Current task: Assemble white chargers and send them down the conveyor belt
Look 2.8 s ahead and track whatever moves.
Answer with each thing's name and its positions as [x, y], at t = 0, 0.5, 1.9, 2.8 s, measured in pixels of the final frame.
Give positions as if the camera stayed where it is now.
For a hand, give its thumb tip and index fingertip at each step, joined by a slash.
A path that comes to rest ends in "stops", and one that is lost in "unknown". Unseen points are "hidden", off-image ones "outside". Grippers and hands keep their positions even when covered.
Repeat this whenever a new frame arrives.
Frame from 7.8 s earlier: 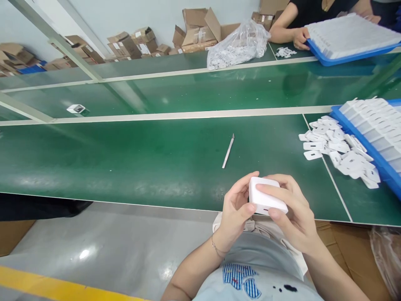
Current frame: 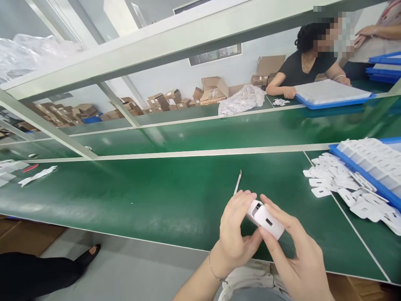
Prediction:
white charger body: [256, 212] [257, 216] [264, 229] [269, 215]
left hand: [266, 227]/[253, 203] [264, 226]/[262, 223] [269, 229]/[264, 228] [269, 226]/[265, 197]

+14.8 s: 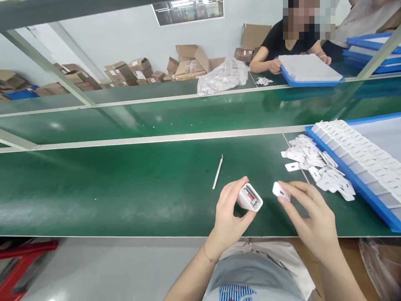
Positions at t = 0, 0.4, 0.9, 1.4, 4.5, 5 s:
white charger body: [250, 198] [249, 200] [253, 212] [259, 221] outside outside
white slotted charger cover: [281, 191] [257, 200] [253, 210] [259, 221] hidden hidden
left hand: [254, 205]/[249, 181] [254, 206]/[245, 193] [260, 217]/[256, 206] [266, 224]/[262, 220] unknown
right hand: [281, 198]/[276, 187] [260, 207]/[253, 192] [260, 215]/[252, 196] [264, 223]/[247, 201] outside outside

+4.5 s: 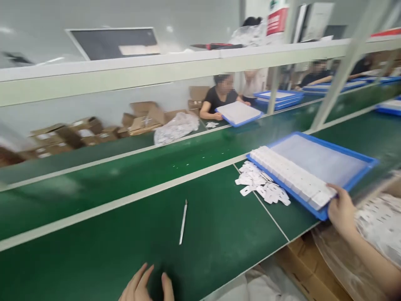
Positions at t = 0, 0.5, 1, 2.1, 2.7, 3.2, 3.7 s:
silver craft knife: [183, 222] [183, 222] [183, 222] [186, 213] [180, 224] stops
right hand: [329, 197]/[324, 184] [332, 197]/[322, 177] [275, 200]/[265, 195] [222, 196]/[220, 194] stops

